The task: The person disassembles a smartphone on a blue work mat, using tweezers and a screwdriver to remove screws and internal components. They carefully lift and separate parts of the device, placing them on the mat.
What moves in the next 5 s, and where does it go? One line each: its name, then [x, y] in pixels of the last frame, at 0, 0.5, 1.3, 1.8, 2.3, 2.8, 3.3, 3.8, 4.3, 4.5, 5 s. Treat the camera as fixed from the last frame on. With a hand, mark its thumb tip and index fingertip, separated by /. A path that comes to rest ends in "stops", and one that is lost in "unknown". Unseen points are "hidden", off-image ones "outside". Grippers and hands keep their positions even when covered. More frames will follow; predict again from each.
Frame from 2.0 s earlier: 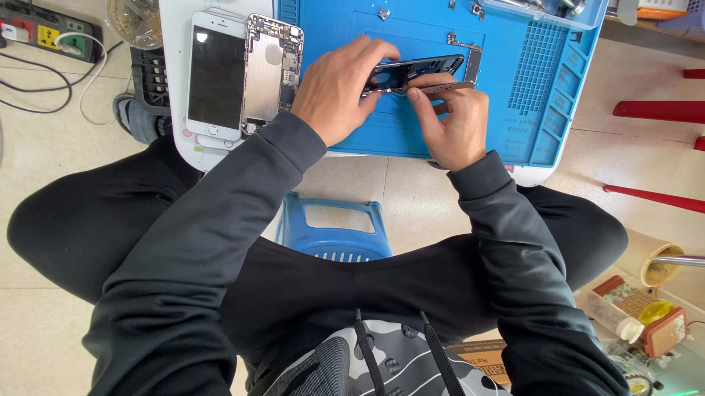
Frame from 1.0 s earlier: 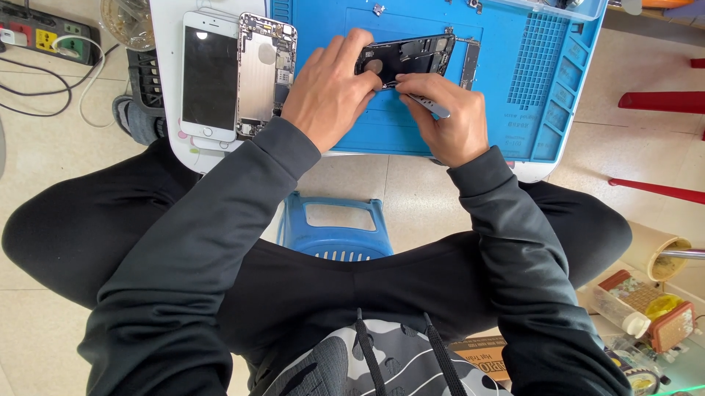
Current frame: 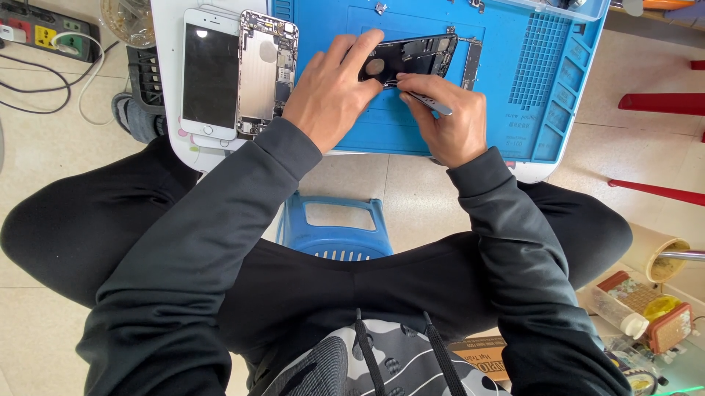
metal tweezers: [427, 101] [425, 105] [425, 105] [430, 99] [437, 96] [445, 89] [457, 84] [442, 118] [441, 120] [441, 118] [441, 114]
left hand: [365, 80]/[364, 90] [370, 80]/[364, 91] [374, 81]/[368, 88] [356, 77]/[358, 89] [371, 81]/[376, 87] [388, 95]/[381, 93] [388, 90]/[379, 93] [386, 92]/[378, 90] stops
right hand: [403, 95]/[400, 84] [401, 98]/[397, 86] [402, 97]/[397, 86] [408, 102]/[404, 90] [413, 98]/[408, 85] [412, 96]/[406, 100] [419, 90]/[412, 96] [408, 109]/[405, 101] stops

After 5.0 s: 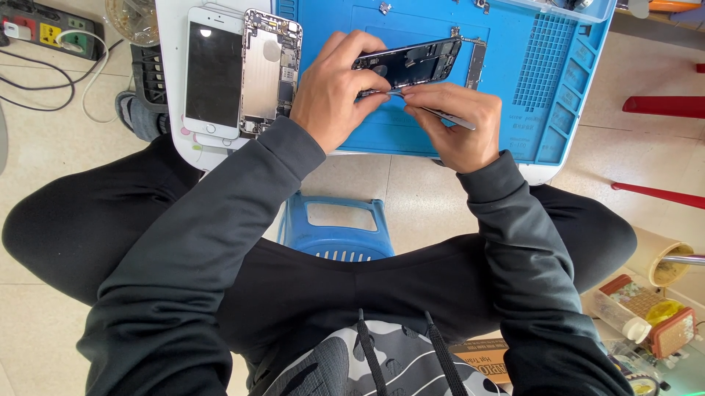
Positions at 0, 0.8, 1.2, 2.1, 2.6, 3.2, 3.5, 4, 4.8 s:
metal tweezers: [444, 114] [445, 93] [440, 95] stops
left hand: [389, 94]/[383, 87] [370, 81]/[364, 99] [367, 83]/[363, 106] [372, 87]/[366, 100] [371, 86]/[368, 97] [371, 87]/[366, 100] stops
right hand: [407, 108]/[405, 101] [414, 92]/[412, 89] stops

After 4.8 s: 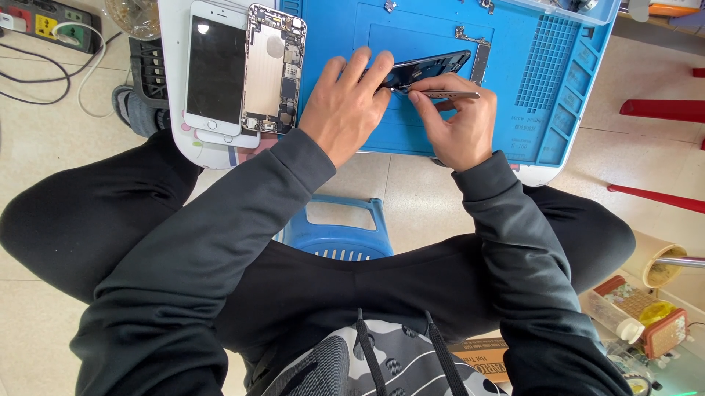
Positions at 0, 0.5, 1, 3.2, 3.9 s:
metal tweezers: [445, 95] [444, 94] [466, 88] [434, 129] [434, 129]
precision screwdriver: hidden hidden hidden outside [442, 61]
left hand: [373, 85]/[369, 100] [379, 86]/[373, 95] [377, 85]/[374, 92] [359, 79]/[365, 88] [369, 72]/[370, 82]
right hand: [414, 93]/[411, 88] [414, 92]/[412, 85] [424, 89]/[422, 93] outside [421, 58]/[430, 55]

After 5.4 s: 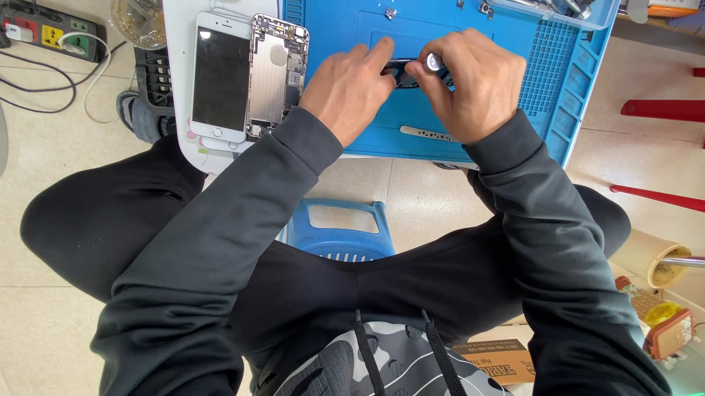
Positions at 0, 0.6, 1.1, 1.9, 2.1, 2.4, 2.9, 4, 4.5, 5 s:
black phone housing: [404, 73] [399, 72] [400, 72] [402, 72] [399, 73] [400, 73] [420, 57] [459, 62] [458, 66] [434, 70]
precision screwdriver: [434, 65] hidden hidden hidden hidden hidden [490, 72] [435, 109] [420, 114] [396, 119]
left hand: [372, 77]/[374, 88] [372, 76]/[371, 90] [366, 75]/[368, 93] [367, 74]/[369, 91] [374, 75]/[372, 85] [372, 77]/[370, 89] [364, 80]/[381, 78] [411, 74]/[434, 28] [411, 71]/[435, 27] [389, 64]/[411, 26]
right hand: [412, 63]/[423, 59] [410, 49]/[403, 43] [402, 43]/[395, 37] [414, 39]/[404, 29] [398, 45]/[400, 32] [401, 36]/[408, 35] [518, 47]/[501, 60] [414, 93]/[421, 93] [401, 96]/[413, 102] [393, 91]/[399, 105]

